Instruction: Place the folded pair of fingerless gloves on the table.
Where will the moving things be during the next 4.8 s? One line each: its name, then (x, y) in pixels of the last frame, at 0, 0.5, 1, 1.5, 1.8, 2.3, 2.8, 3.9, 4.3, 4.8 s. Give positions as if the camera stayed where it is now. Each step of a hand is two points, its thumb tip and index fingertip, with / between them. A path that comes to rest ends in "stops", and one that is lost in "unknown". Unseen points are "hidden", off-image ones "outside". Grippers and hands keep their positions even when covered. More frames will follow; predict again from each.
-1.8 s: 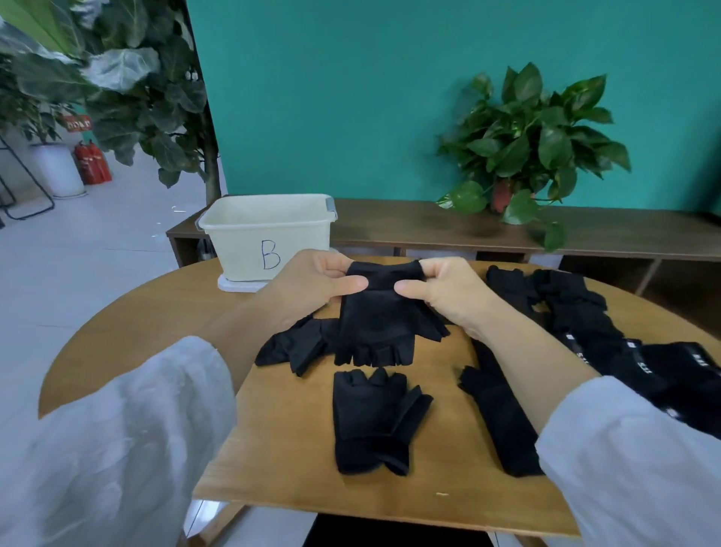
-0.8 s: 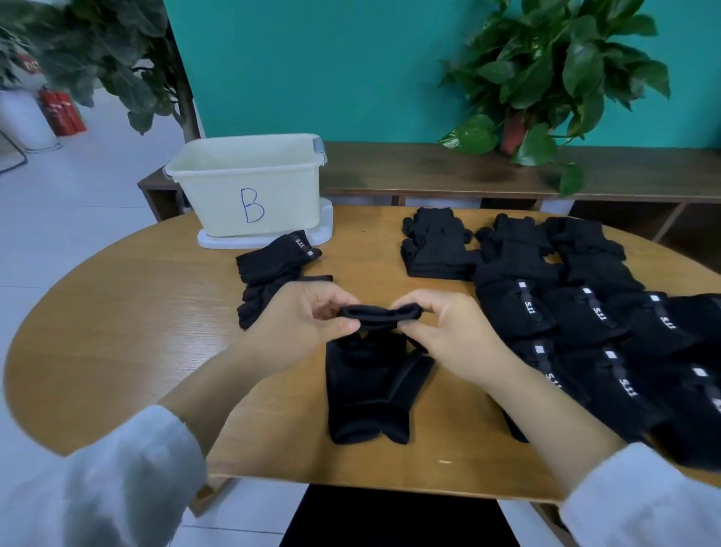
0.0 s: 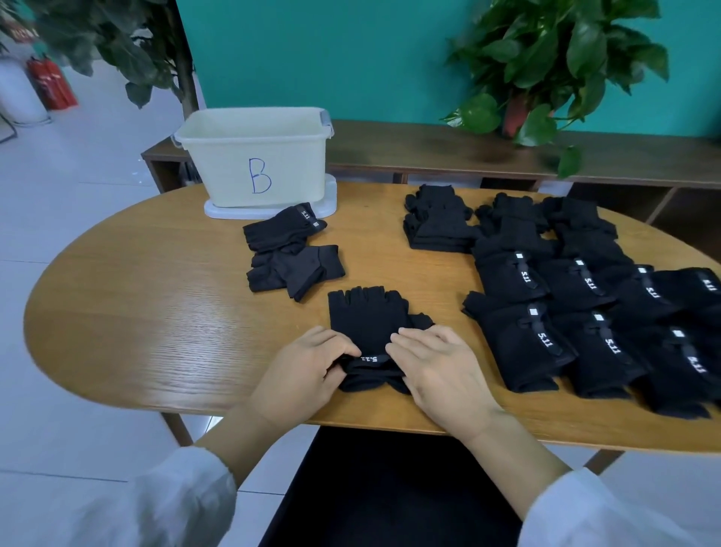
black fingerless glove: (370, 327) (372, 332) (375, 330) (377, 340) (374, 332) (377, 336) (383, 326) (379, 307) (397, 303) (426, 274)
black fingerless glove: (372, 380) (372, 380) (372, 380) (372, 380) (370, 382) (384, 378) (382, 344) (378, 322) (396, 313) (423, 282)
left hand: (338, 369)/(357, 353) (332, 338)/(362, 313) (373, 327)/(358, 290) (365, 333)/(333, 291) (378, 391)/(373, 326) (367, 369)/(365, 338) (364, 347)/(360, 321) (385, 333)/(366, 301) (395, 327)/(379, 293) (411, 287)/(414, 264)
right hand: (409, 361)/(396, 354) (417, 361)/(391, 342) (369, 325)/(384, 294) (403, 337)/(419, 299) (380, 368)/(384, 320) (380, 400)/(392, 325) (409, 342)/(417, 325) (431, 346)/(409, 321) (416, 370)/(409, 343) (420, 324)/(423, 304)

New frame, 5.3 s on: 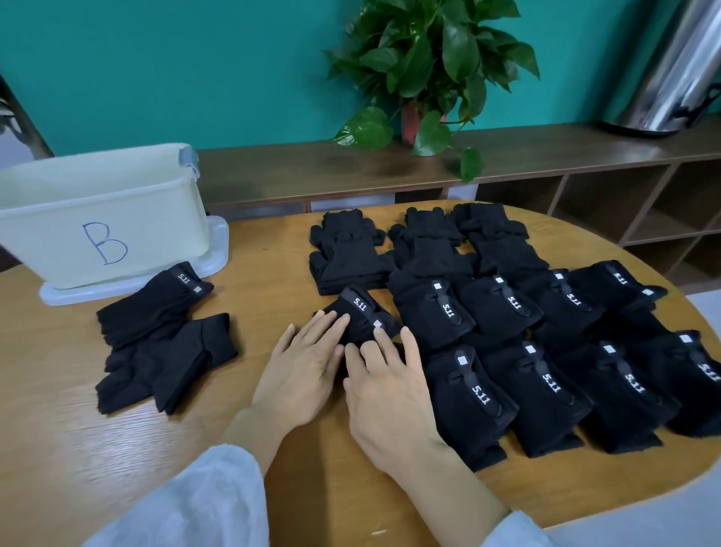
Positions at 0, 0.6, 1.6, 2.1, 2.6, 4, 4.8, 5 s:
black fingerless glove: (169, 362) (169, 362) (181, 361) (212, 380) (242, 422) (273, 423) (290, 437) (290, 437)
left hand: (339, 346)/(346, 309) (296, 368)/(292, 320) (131, 376)/(156, 347) (155, 405)/(188, 378) (154, 447)/(178, 411) (221, 497)/(213, 404) (211, 313)/(194, 276) (221, 294)/(197, 266)
right hand: (352, 382)/(357, 350) (359, 385)/(364, 345) (172, 348)/(181, 329) (202, 394)/(239, 410) (259, 406)/(255, 399) (251, 474)/(273, 390) (236, 311)/(229, 275) (238, 294)/(216, 259)

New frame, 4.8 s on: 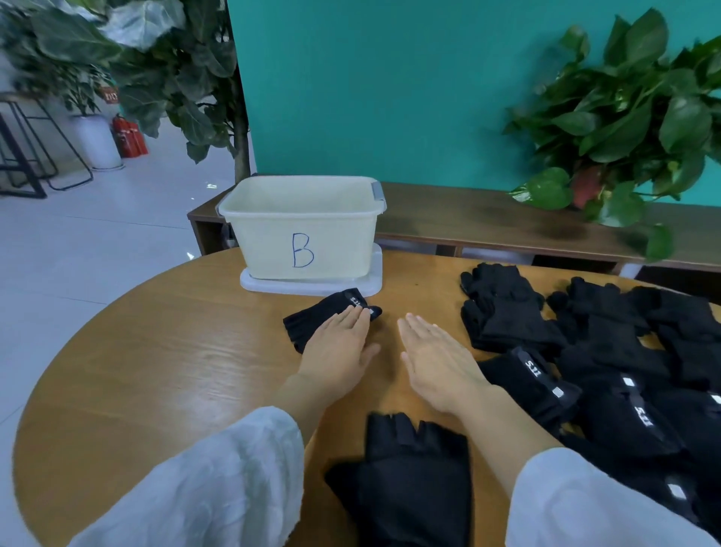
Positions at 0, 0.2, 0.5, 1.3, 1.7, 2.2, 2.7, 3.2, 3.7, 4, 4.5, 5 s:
black fingerless glove: (322, 317) (318, 319) (337, 325) (352, 343) (353, 340) (370, 345) (420, 384) (418, 384) (415, 476) (413, 485) (411, 476) (410, 491)
left hand: (378, 336)/(367, 298) (382, 319)/(365, 288) (390, 344)/(393, 313) (337, 381)/(348, 339) (334, 376)/(343, 354) (354, 328)/(358, 326) (395, 346)/(405, 342) (396, 354)/(410, 355) (377, 509)/(393, 488) outside/(382, 520) (360, 533)/(380, 515) (357, 451)/(385, 413)
right hand: (404, 342)/(401, 306) (400, 325)/(387, 287) (393, 320)/(367, 283) (398, 366)/(377, 330) (381, 367)/(363, 332) (396, 334)/(387, 331) (462, 354)/(452, 351) (456, 363)/(446, 361) (454, 538)/(441, 513) outside outside/(449, 537) (481, 498)/(447, 457)

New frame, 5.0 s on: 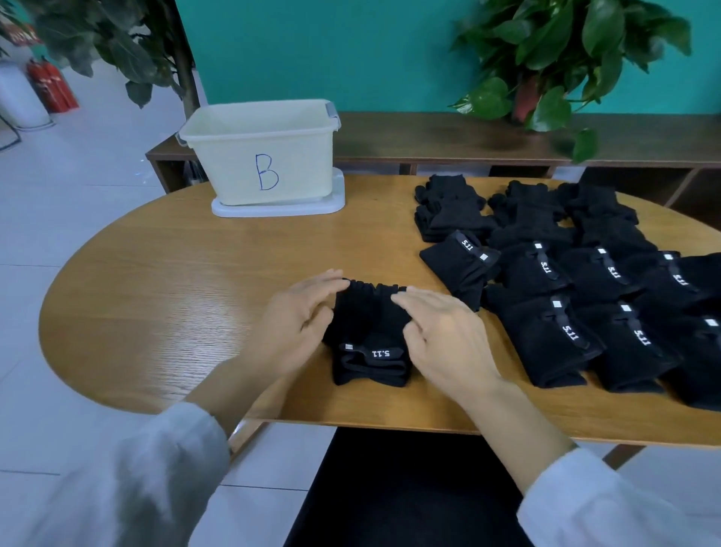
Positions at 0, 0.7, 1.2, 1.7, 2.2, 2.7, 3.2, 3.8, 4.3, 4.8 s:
black fingerless glove: (371, 374) (371, 374) (371, 374) (397, 393) (395, 415) (387, 343) (385, 341) (411, 360) (456, 344) (462, 340)
black fingerless glove: (370, 326) (382, 345) (395, 350) (393, 346) (394, 370) (389, 326) (386, 325) (414, 346) (464, 334) (467, 329)
left hand: (327, 302)/(347, 278) (378, 345)/(369, 298) (363, 374)/(359, 316) (371, 403)/(374, 366) (378, 432)/(380, 380) (358, 327)/(364, 326) (361, 319)/(354, 318) (425, 403)/(403, 354) (455, 361)/(454, 316) (464, 356)/(451, 315)
right hand: (419, 320)/(396, 302) (386, 344)/(385, 299) (436, 357)/(426, 315) (404, 423)/(397, 352) (413, 424)/(411, 369) (406, 315)/(424, 329) (412, 311)/(429, 289) (433, 382)/(433, 339) (476, 361)/(494, 337) (477, 363)/(487, 330)

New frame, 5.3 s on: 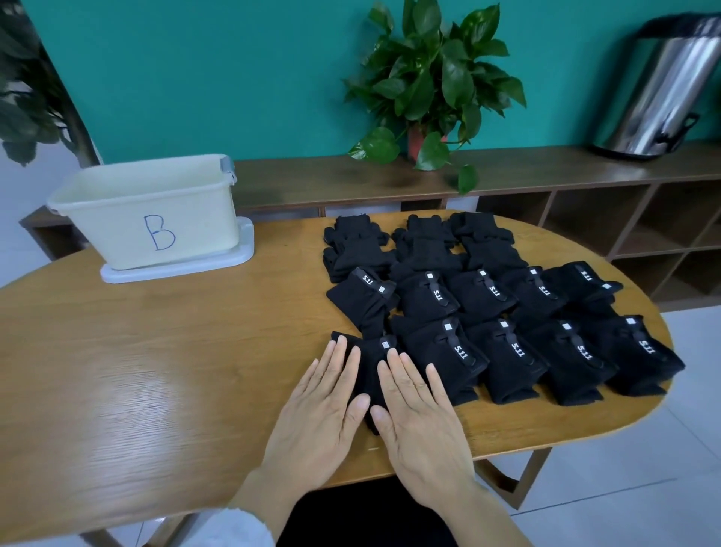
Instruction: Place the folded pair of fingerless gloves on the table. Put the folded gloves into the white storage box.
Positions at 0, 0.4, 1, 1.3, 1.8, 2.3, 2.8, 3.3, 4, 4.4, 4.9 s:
black fingerless glove: (371, 372) (348, 373) stops
black fingerless glove: (371, 361) (346, 368) stops
white storage box marked B: (151, 212) (151, 212) (151, 212) (151, 212) (151, 212) (159, 203) (161, 205) (162, 200) (190, 271) (205, 281) (213, 287)
left hand: (365, 392)/(354, 343) (316, 368)/(287, 314) (156, 243)/(114, 191) (113, 214)/(61, 162) (118, 196)/(74, 167) (113, 200)/(66, 169) (113, 196)/(84, 178) (111, 193)/(81, 179) (132, 289)/(91, 275) (136, 287)/(91, 256) (155, 305)/(106, 261)
right hand: (376, 401)/(385, 368) (342, 373)/(369, 313) (217, 250)/(238, 179) (180, 204)/(199, 150) (185, 194)/(208, 157) (180, 195)/(219, 148) (176, 197)/(225, 164) (174, 193)/(221, 153) (216, 275)/(265, 217) (240, 283)/(277, 231) (247, 285)/(289, 248)

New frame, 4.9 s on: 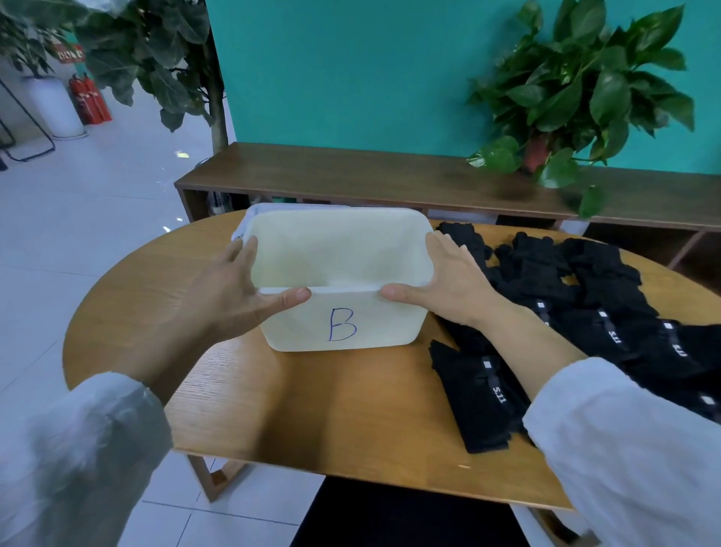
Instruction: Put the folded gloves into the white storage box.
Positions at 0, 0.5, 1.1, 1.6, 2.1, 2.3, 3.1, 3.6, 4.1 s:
black fingerless glove: (475, 397) (475, 397) (467, 401) (417, 407) (394, 412) (394, 407) (424, 433) (429, 278) (376, 218)
black fingerless glove: (479, 392) (479, 392) (467, 396) (417, 401) (393, 407) (393, 403) (424, 429) (428, 273) (374, 214)
left hand: (308, 291)/(262, 240) (393, 329)/(367, 280) (467, 385)/(467, 345) (399, 418)/(390, 394) (379, 387)/(374, 370) (383, 392)/(380, 370) (390, 406)/(390, 387) (371, 314)/(353, 268) (308, 264)/(261, 207)
right hand: (381, 288)/(412, 255) (442, 355)/(473, 299) (469, 407)/(479, 358) (437, 422)/(406, 380) (393, 400)/(379, 356) (396, 404)/(380, 361) (397, 411)/(388, 398) (436, 281)/(427, 270) (368, 219)/(352, 207)

